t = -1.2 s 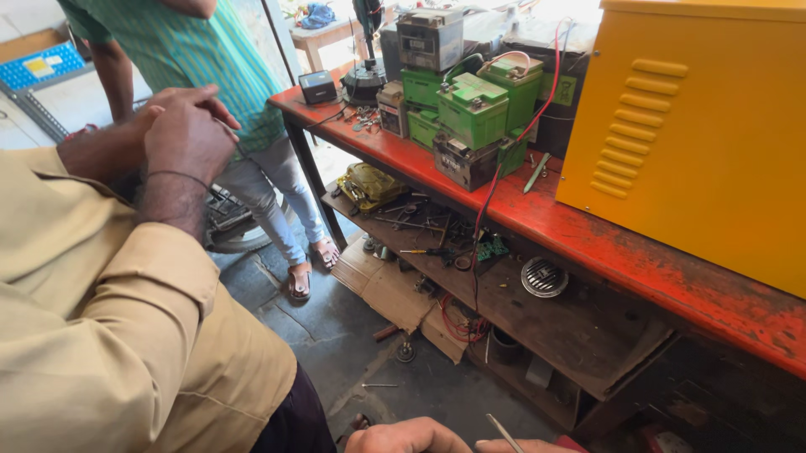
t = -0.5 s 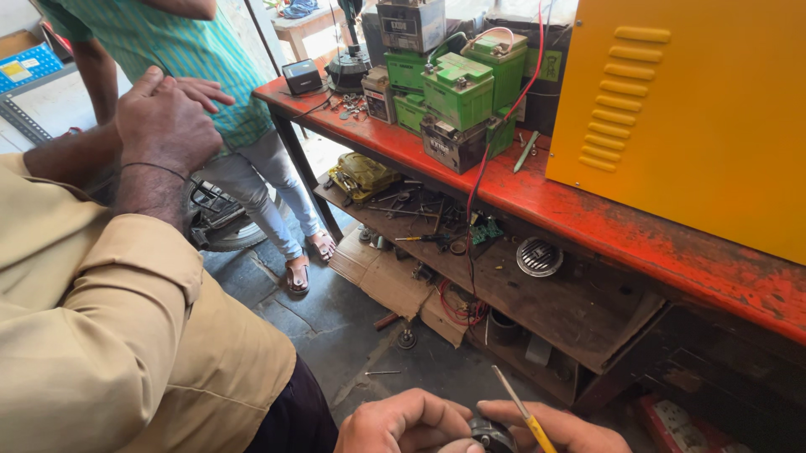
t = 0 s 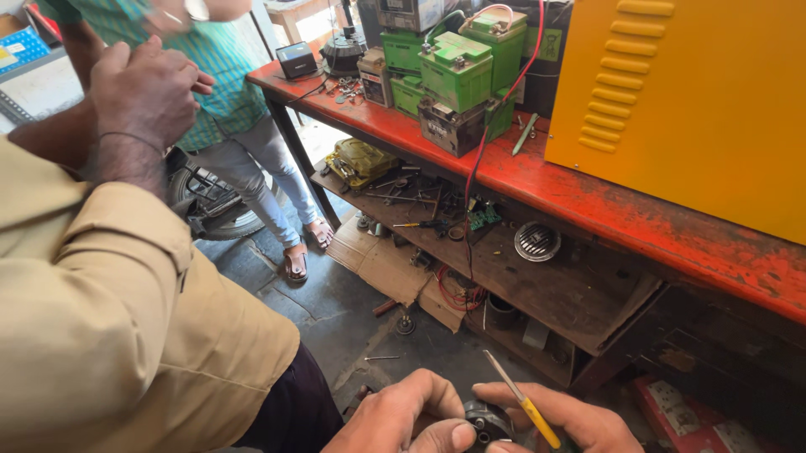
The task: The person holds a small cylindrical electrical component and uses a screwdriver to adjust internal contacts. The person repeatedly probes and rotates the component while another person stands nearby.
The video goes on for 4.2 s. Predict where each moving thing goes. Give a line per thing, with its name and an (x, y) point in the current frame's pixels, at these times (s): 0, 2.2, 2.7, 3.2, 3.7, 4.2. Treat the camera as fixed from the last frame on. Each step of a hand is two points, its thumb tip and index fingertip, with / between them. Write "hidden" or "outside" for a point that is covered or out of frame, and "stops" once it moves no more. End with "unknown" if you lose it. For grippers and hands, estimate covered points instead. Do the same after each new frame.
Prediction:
screwdriver with green handle and yellow sleeve: (549, 435) hidden (542, 389) (528, 383) (469, 261) (519, 360)
round black and grey motor brush holder: (486, 424) hidden (472, 391) (452, 345) (366, 182) (67, 220)
left hand: (463, 423)/(446, 414) (168, 91)/(187, 106) (445, 322)/(443, 318) (437, 327)/(428, 304) (342, 255)/(327, 140) outside/(116, 129)

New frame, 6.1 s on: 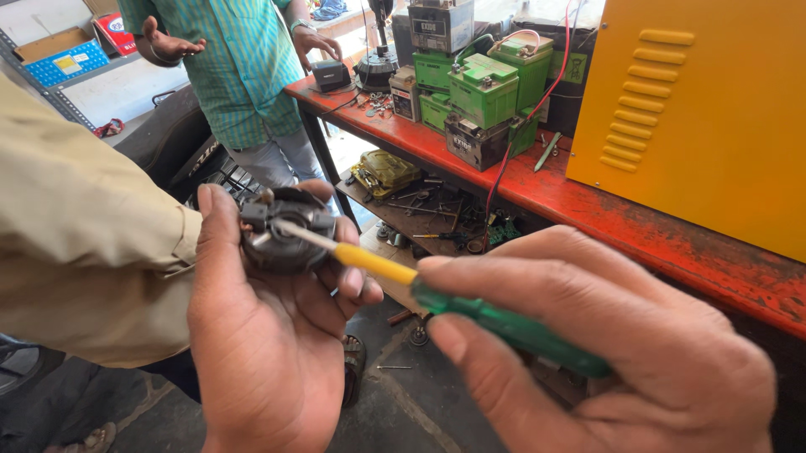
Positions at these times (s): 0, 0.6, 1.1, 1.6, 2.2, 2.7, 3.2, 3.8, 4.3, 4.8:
screwdriver with green handle and yellow sleeve: (413, 278) (471, 249) (462, 248) (465, 245) (468, 247) (522, 237) (562, 217) (511, 354) (479, 421) (454, 417)
round black and grey motor brush holder: (285, 232) (287, 190) (327, 186) (341, 194) (353, 195) (329, 193) (307, 203) (435, 370) hidden hidden
left hand: (196, 199)/(321, 193) (200, 182)/(281, 137) (273, 194)/(298, 134) (307, 213)/(307, 150) (332, 224)/(314, 160) (307, 221)/(302, 141) (219, 203)/(309, 152) (424, 339)/(438, 323) (442, 404)/(434, 390) (419, 337)/(421, 389)
right hand: (442, 325)/(444, 260) (505, 286)/(530, 233) (488, 276)/(512, 226) (495, 275)/(517, 229) (489, 282)/(514, 228) (553, 274)/(593, 231) (620, 259)/(622, 212) (459, 349)/(459, 333) (480, 427)/(481, 424) (489, 424)/(508, 423)

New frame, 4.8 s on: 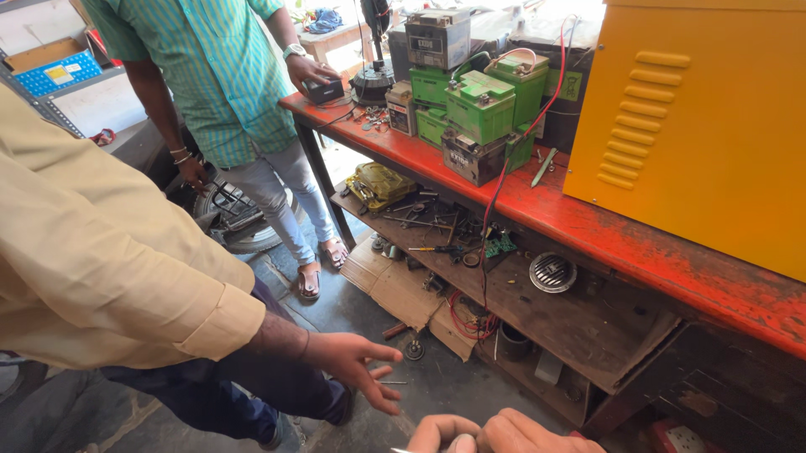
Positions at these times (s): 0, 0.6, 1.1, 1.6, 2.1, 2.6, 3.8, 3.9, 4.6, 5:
screwdriver with green handle and yellow sleeve: (448, 440) (419, 436) (446, 404) (488, 357) (452, 351) hidden (494, 317) (485, 278) (422, 303) (435, 310)
round black and grey motor brush holder: hidden hidden hidden (407, 363) (389, 370) hidden (432, 336) (378, 275) (332, 237) (369, 252)
left hand: (413, 355)/(415, 409) (389, 354)/(388, 412) (384, 361)/(382, 412) (372, 308)/(400, 306) (356, 312)/(387, 296) (372, 347)/(380, 399) (398, 309)/(424, 305) (345, 264)/(370, 251) (271, 203)/(318, 190) (322, 214)/(363, 200)
right hand: (484, 448)/(503, 446) (472, 423)/(490, 444) (474, 425)/(487, 431) (460, 362)/(456, 338) (403, 362)/(403, 310) (482, 447)/(486, 449) (467, 352)/(474, 307) (472, 313)/(468, 252) (429, 346)/(416, 260) (426, 338)/(424, 279)

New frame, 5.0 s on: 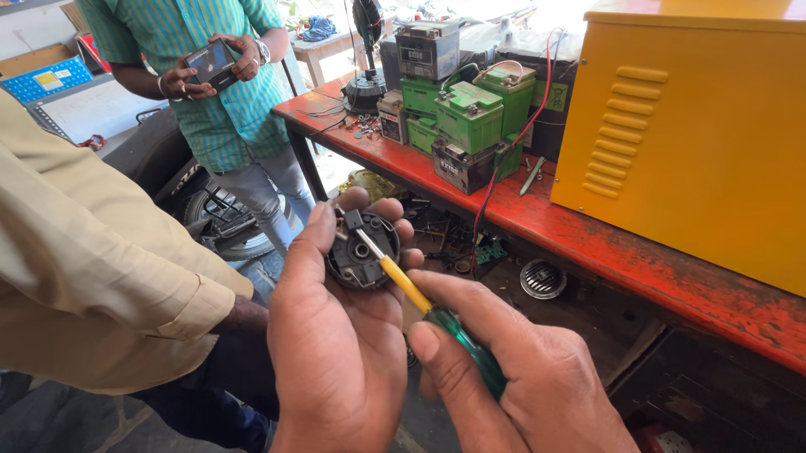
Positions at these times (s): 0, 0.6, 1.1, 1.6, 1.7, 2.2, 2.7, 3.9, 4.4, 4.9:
screwdriver with green handle and yellow sleeve: (426, 307) (513, 368) (512, 416) (516, 423) (509, 426) (505, 260) (527, 174) (520, 180) (512, 157) (528, 163)
round black and grey motor brush holder: (361, 250) (429, 395) hidden hidden hidden (388, 322) (325, 246) (356, 250) stops
left hand: (315, 213)/(356, 200) (383, 327)/(416, 327) (444, 375)/(448, 360) (459, 375)/(453, 366) (454, 373)/(447, 363) (315, 223)/(393, 234) (151, 50)/(339, 124) (243, 93)/(372, 134) (257, 97)/(389, 145) (254, 95)/(391, 146)
right hand: (416, 334)/(415, 276) (476, 398)/(483, 361) (488, 433)/(475, 426) (482, 417)/(483, 423) (482, 424)/(477, 427) (458, 276)/(439, 282) (438, 197)/(396, 161) (433, 183)/(421, 225) (460, 169)/(425, 204) (456, 174)/(417, 213)

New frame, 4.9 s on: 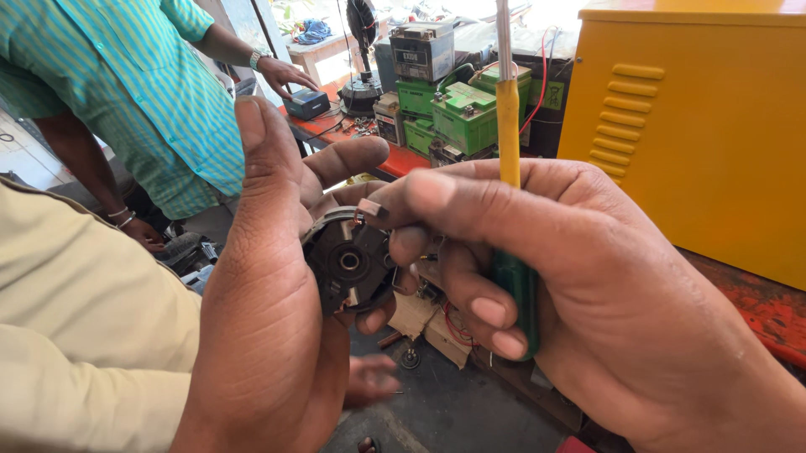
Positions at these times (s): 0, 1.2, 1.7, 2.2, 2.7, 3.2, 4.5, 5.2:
screwdriver with green handle and yellow sleeve: (510, 174) (519, 178) (554, 177) (551, 227) (559, 199) (544, 201) (575, 195) (543, 234)
round black and grey motor brush holder: (349, 260) (355, 235) (368, 241) (364, 240) (371, 254) (354, 249) (404, 234) (401, 262)
left hand: (240, 117)/(380, 159) (228, 116)/(350, 126) (245, 127)/(366, 132) (234, 118)/(359, 132) (228, 113)/(354, 129) (201, 119)/(343, 132) (354, 205)/(374, 154) (434, 258)/(407, 196)
right hand: (440, 187)/(405, 225) (438, 171)/(422, 233) (424, 193)/(411, 189) (411, 209)/(414, 207) (448, 180)/(423, 187) (411, 225)/(405, 200) (437, 227)/(427, 214) (455, 250)/(438, 245)

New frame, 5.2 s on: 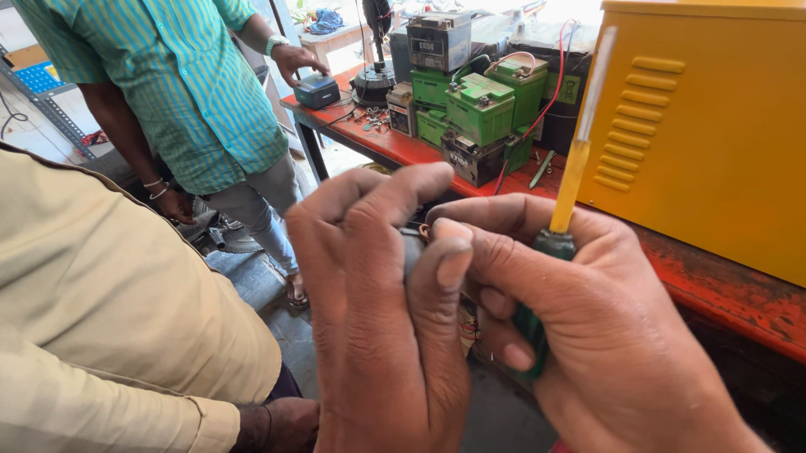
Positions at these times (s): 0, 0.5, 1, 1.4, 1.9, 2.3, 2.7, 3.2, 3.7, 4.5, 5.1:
screwdriver with green handle and yellow sleeve: (560, 224) (569, 261) (540, 316) (552, 314) (557, 311) (542, 311) (503, 290) (488, 230) (502, 238) (509, 240) (527, 252)
round black and grey motor brush holder: (413, 249) (439, 286) (451, 323) (457, 328) (464, 336) (442, 324) (415, 309) (370, 260) (380, 278) (388, 288) hidden
left hand: (450, 244)/(422, 180) (481, 291)/(456, 230) (486, 314)/(465, 262) (493, 314)/(477, 274) (491, 330)/(480, 292) (488, 329)/(483, 328) (359, 261)/(413, 272) (257, 157)/(337, 160) (295, 174)/(363, 170) (425, 238)/(419, 246) (469, 259)/(462, 272)
right hand: (468, 239)/(451, 233) (477, 292)/(468, 284) (489, 324)/(500, 328) (489, 331)/(496, 334) (492, 342)/(498, 339) (495, 352)/(528, 349) (443, 299)/(441, 286) (397, 243)/(394, 213) (417, 256)/(398, 226) (441, 256)/(443, 265) (486, 299)/(500, 321)

